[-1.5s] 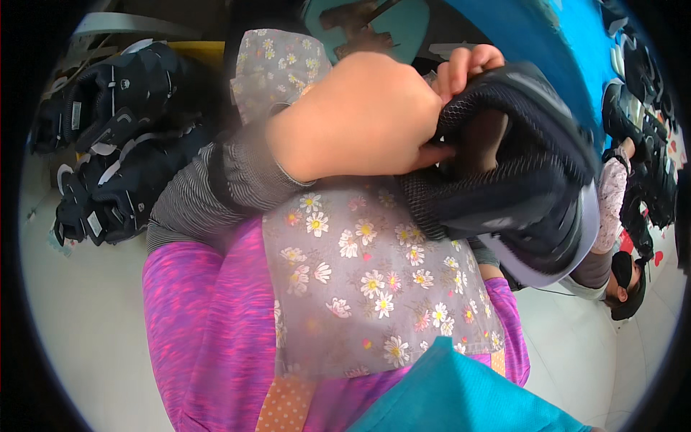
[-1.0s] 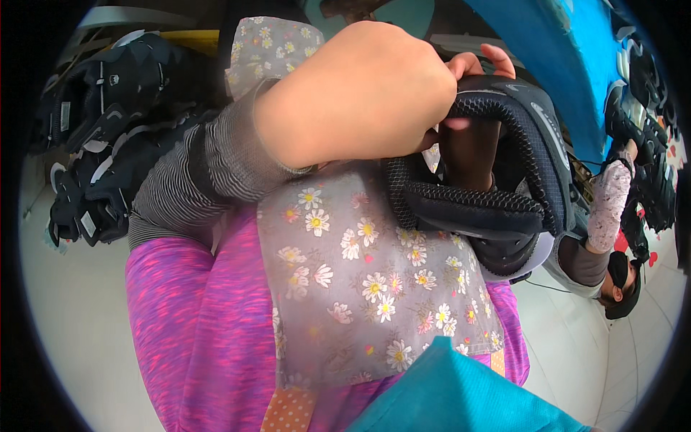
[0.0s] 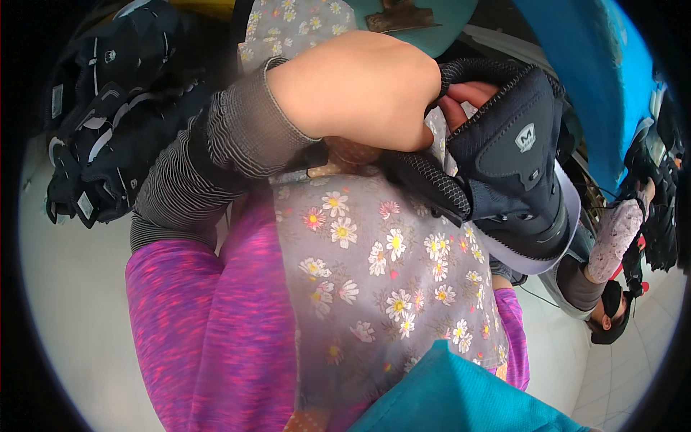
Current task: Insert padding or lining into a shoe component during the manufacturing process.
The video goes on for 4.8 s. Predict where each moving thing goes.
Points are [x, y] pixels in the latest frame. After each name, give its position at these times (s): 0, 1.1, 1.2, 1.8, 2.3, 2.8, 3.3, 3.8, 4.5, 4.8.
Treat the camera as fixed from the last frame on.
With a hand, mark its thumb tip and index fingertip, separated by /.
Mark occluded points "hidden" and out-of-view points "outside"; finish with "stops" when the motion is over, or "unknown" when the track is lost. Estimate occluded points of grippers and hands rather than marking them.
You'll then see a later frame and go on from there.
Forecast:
black padded boot liner with logo: [497, 167] [499, 122] [500, 116] [501, 128] [487, 151] [491, 155] [500, 159] [508, 145] [542, 162] [552, 197]
left hand: [410, 125]/[390, 105] [402, 108]/[379, 85] [407, 106]/[383, 91] [422, 110]/[380, 101] [444, 74]/[409, 79] [429, 73]/[419, 102] [439, 72]/[412, 87] [439, 118]/[432, 90] [450, 125]/[446, 109] [517, 139]/[473, 104]
right hand: [492, 160]/[471, 69] [496, 141]/[467, 62] [497, 144]/[467, 65] [505, 144]/[474, 73] [504, 165]/[475, 93] [509, 158]/[477, 93] [512, 148]/[478, 90] [532, 153]/[496, 96] [560, 102]/[515, 66] [573, 108]/[549, 88]

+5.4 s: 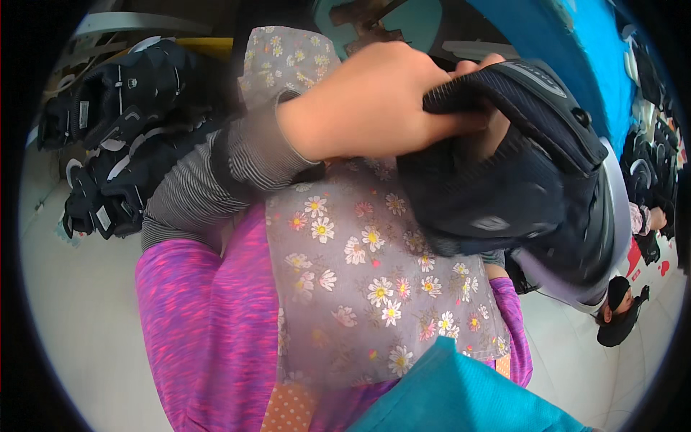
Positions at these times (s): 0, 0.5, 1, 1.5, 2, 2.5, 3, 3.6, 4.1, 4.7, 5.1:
black padded boot liner with logo: [524, 178] [525, 142] [532, 117] [531, 57] [539, 48] [493, 1] [480, 15] hidden [74, 142] [86, 121] [97, 122]
left hand: [465, 122]/[440, 102] [499, 95]/[468, 123] [463, 153]/[498, 35] [475, 105]/outside [474, 103]/[463, 15] [411, 78]/outside [385, 71]/outside unknown
right hand: [476, 98]/[477, 53] [436, 112]/[443, 58] [434, 106]/[449, 50] [427, 104]/[437, 38] [521, 78]/[516, 34] [488, 52]/[478, 1] [444, 49]/[456, 10] [403, 60]/[397, 53] [421, 63]/[414, 64] [416, 69]/[408, 71] [420, 76]/[413, 77]

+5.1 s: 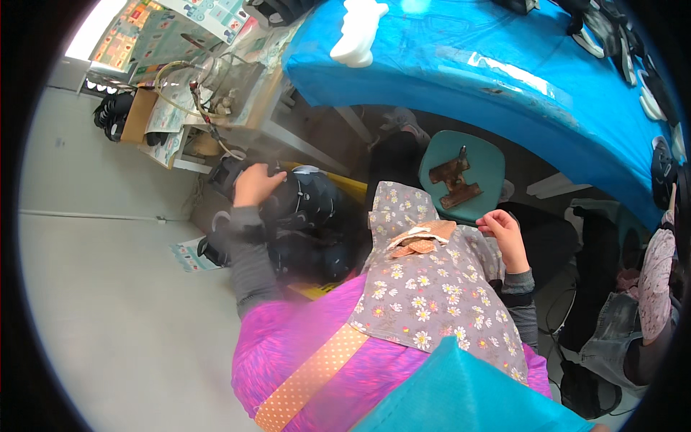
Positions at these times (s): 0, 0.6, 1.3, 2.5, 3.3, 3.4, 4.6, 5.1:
black padded boot liner with logo: [275, 194] [271, 223] [279, 201] hidden hidden hidden hidden hidden
stack of nested black shoe uppers: [279, 9] [279, 9] [279, 9] outside outside stops
left hand: [284, 176]/[266, 181] [310, 214]/[291, 214] [287, 189]/[269, 201] [292, 1]/[278, 15] outside outside [366, 50]/[352, 38] [375, 41]/[348, 36]
right hand: [487, 215]/[484, 218] [482, 211]/[480, 214] [483, 211]/[480, 213] [559, 212]/[569, 207] [555, 200]/[566, 196] [556, 201]/[566, 197] [561, 217]/[570, 217] [561, 225]/[570, 224]

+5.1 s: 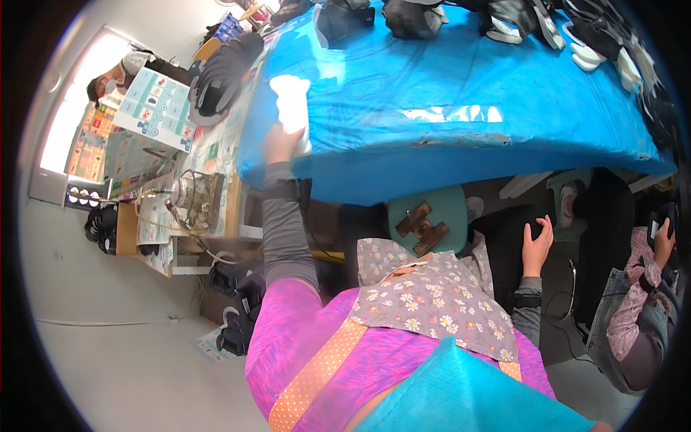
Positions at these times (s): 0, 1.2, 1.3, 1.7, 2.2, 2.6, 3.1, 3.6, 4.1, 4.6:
white scalloped foam pad: [293, 108] [342, 36] [361, 22] [442, 82] [429, 160] [405, 154] [410, 157] [483, 80] [484, 88] [496, 89]
white scalloped foam pad: hidden [308, 101] [301, 104] [339, 91] stops
left hand: [307, 128]/[284, 128] [335, 137]/[311, 124] [334, 141]/[303, 125] [391, 101]/[346, 68] [421, 164]/[398, 99] [391, 178]/[389, 117] [399, 189]/[402, 123] [406, 81]/[401, 65] [320, 28]/[300, 33] [304, 1]/[311, 2]
right hand: [530, 227]/[539, 222] [371, 38]/[370, 38] [404, 25]/[399, 17] [493, 123]/[493, 100] [461, 166]/[458, 138] [435, 158]/[439, 131] [437, 158]/[439, 133] [499, 95]/[505, 81] [491, 97]/[505, 89] [500, 98]/[514, 91]

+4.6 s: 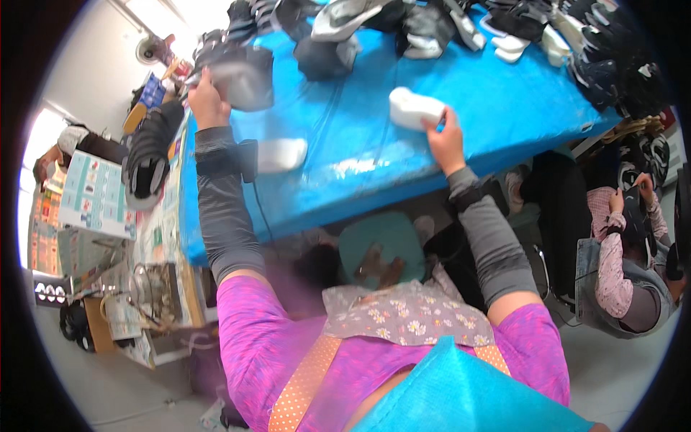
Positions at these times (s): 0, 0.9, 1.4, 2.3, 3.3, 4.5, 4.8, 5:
white scalloped foam pad: [417, 110] [431, 144] [452, 124] [285, 189] [377, 184] [364, 189] [354, 187] [352, 186]
black boot upper with gray lining: [240, 78] [357, 166] [371, 164] [397, 173] [381, 166] [380, 176] [386, 175] [390, 177]
left hand: [203, 67]/[211, 66] [377, 209]/[381, 219] [321, 161]/[296, 152] [352, 192]/[331, 174] [361, 199]/[336, 172] [351, 186]/[327, 161] [338, 185]/[328, 169] [338, 183]/[326, 165]
right hand: [423, 119]/[437, 107] [450, 162]/[443, 148] [468, 141]/[460, 127] [311, 195]/[308, 163] [408, 189]/[397, 171] [396, 193]/[379, 175] [384, 187]/[366, 169] [378, 186]/[373, 166]

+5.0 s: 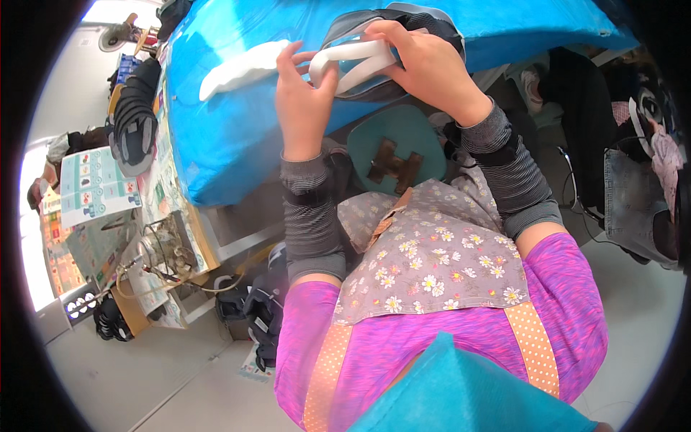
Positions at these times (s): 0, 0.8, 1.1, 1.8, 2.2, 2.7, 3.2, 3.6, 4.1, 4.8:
white scalloped foam pad: [351, 64] [353, 55] [359, 50] [359, 41] [355, 39] [350, 31] stops
black boot upper with gray lining: [394, 45] [403, 44] [405, 45] [405, 46] [395, 59] [393, 64] [397, 62] [398, 60] [403, 59] [418, 44]
left hand: [333, 63]/[318, 47] [348, 60]/[322, 16] [353, 42]/[346, 8] [353, 27]/[351, 16] [362, 16]/outside [338, 80]/[335, 43] [335, 77]/[344, 38] [327, 57]/[334, 47] [379, 66]/[363, 29] [400, 78]/[390, 53]
right hand: [382, 62]/[373, 38] [379, 59]/[381, 31] [382, 50]/[387, 28] [377, 44]/[385, 24] [379, 48]/[387, 33] [379, 34]/[381, 27] [387, 42]/[381, 35] [387, 44]/[382, 37] [387, 49]/[377, 43] [395, 43]/[373, 33]

